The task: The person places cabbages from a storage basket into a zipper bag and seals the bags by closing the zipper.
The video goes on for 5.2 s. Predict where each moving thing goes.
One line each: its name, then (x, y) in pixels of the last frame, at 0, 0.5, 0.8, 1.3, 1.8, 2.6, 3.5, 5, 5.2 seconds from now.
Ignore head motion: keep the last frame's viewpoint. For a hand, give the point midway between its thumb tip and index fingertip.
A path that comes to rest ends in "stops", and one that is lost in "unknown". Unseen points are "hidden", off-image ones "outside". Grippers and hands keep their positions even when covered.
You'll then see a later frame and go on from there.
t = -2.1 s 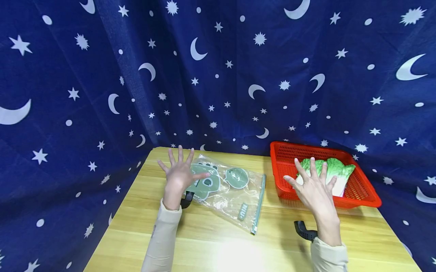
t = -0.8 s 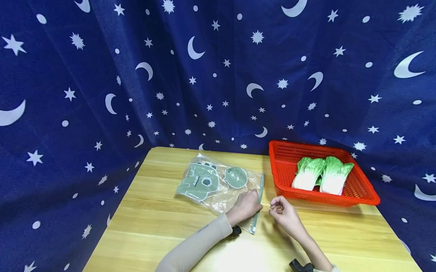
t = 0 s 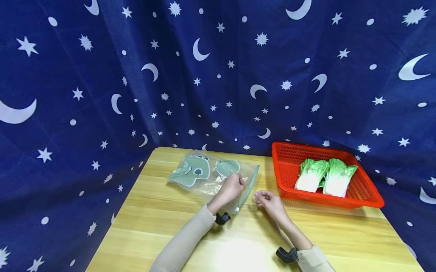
clear zipper bag with green print: (215, 180) (210, 176) (204, 181) (203, 182) (201, 183) (201, 183) (201, 183) (202, 181) (204, 181)
green and white cabbage: (311, 175) (311, 175) (311, 175) (311, 175) (311, 175) (311, 175) (310, 174) (306, 159) (289, 160)
left hand: (247, 190) (242, 178) (234, 170) (236, 174) (237, 178) (237, 178) (237, 179) (238, 175) (242, 175)
right hand: (261, 196) (252, 188) (252, 192) (254, 194) (275, 190) (323, 174) (317, 178) (312, 164) (293, 166)

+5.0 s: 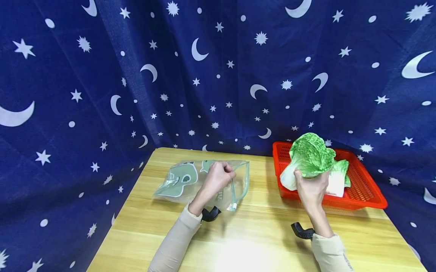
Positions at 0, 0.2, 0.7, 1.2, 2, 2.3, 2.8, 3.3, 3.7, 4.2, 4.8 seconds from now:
clear zipper bag with green print: (201, 183) (204, 183) (202, 180) (201, 180) (201, 181) (201, 181) (216, 183) (225, 167) (232, 164) (242, 168) (225, 162)
green and white cabbage: (306, 160) (289, 161) (256, 168) (246, 178) (245, 183) (245, 184) (241, 177) (239, 153) (237, 156) (241, 171) (217, 169)
left hand: (238, 176) (242, 176) (242, 170) (240, 163) (238, 163) (239, 164) (234, 160) (220, 135) (217, 128) (221, 134) (210, 126)
right hand: (314, 164) (293, 167) (262, 175) (252, 185) (263, 195) (259, 203) (262, 193) (274, 162) (279, 150) (277, 146) (268, 148)

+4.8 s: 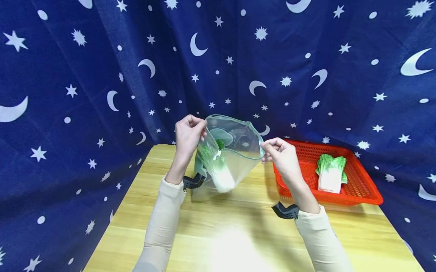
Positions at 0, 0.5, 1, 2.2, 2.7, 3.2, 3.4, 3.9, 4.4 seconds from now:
clear zipper bag with green print: (225, 159) (207, 172) (210, 179) stops
green and white cabbage: (216, 166) (181, 175) (198, 177) stops
green and white cabbage: (331, 173) (331, 173) (331, 173) (331, 173) (330, 173) (330, 173) (330, 173) (332, 168) (343, 158)
left hand: (209, 123) (223, 145) (243, 168) (240, 166) stops
right hand: (267, 145) (253, 176) (265, 192) (344, 168) unknown

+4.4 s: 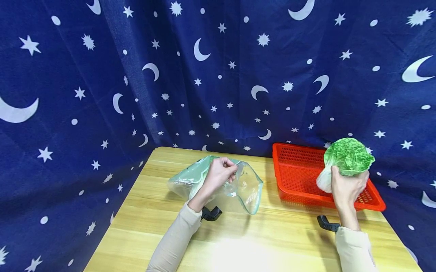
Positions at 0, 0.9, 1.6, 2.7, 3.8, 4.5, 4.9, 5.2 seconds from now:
clear zipper bag with green print: (213, 183) (212, 183) (213, 183) (216, 185) (247, 186) (253, 183) (255, 181) (257, 180)
green and white cabbage: (200, 179) (200, 179) (200, 179) hidden (244, 212) (251, 207) (251, 206) (252, 203)
green and white cabbage: (344, 162) (277, 163) (249, 174) (240, 183) (247, 182) (257, 171) (257, 170) (263, 168)
left hand: (241, 170) (239, 165) (236, 160) (233, 159) (229, 142) (210, 149) stops
right hand: (356, 163) (283, 169) (252, 182) (259, 200) (288, 169) (283, 157) (287, 155) (291, 155)

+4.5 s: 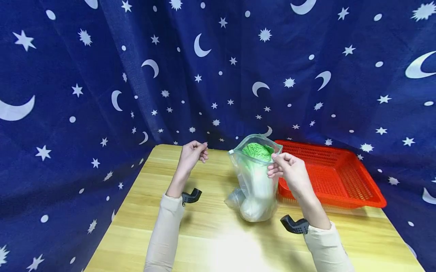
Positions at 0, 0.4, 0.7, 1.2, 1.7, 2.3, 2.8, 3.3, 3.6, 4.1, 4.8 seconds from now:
clear zipper bag with green print: (255, 181) (256, 179) (259, 178) (257, 178) (256, 179) (232, 166) (220, 176) (224, 184) (223, 187) (223, 189) (225, 182)
green and white cabbage: (253, 206) (253, 204) (254, 201) (251, 204) (251, 204) (216, 180) (206, 186) hidden hidden hidden (211, 191)
green and white cabbage: (259, 169) (259, 168) (265, 166) (260, 168) (261, 169) (237, 162) (227, 174) (232, 183) stops
left hand: (211, 147) (212, 147) (213, 149) (230, 148) (237, 148) (221, 139) (228, 145) (246, 158) (247, 160) (245, 159) (220, 145)
right hand: (285, 155) (289, 152) (293, 152) (282, 155) (281, 159) (278, 163) (271, 171) (266, 158) (253, 161) (251, 164) (257, 168)

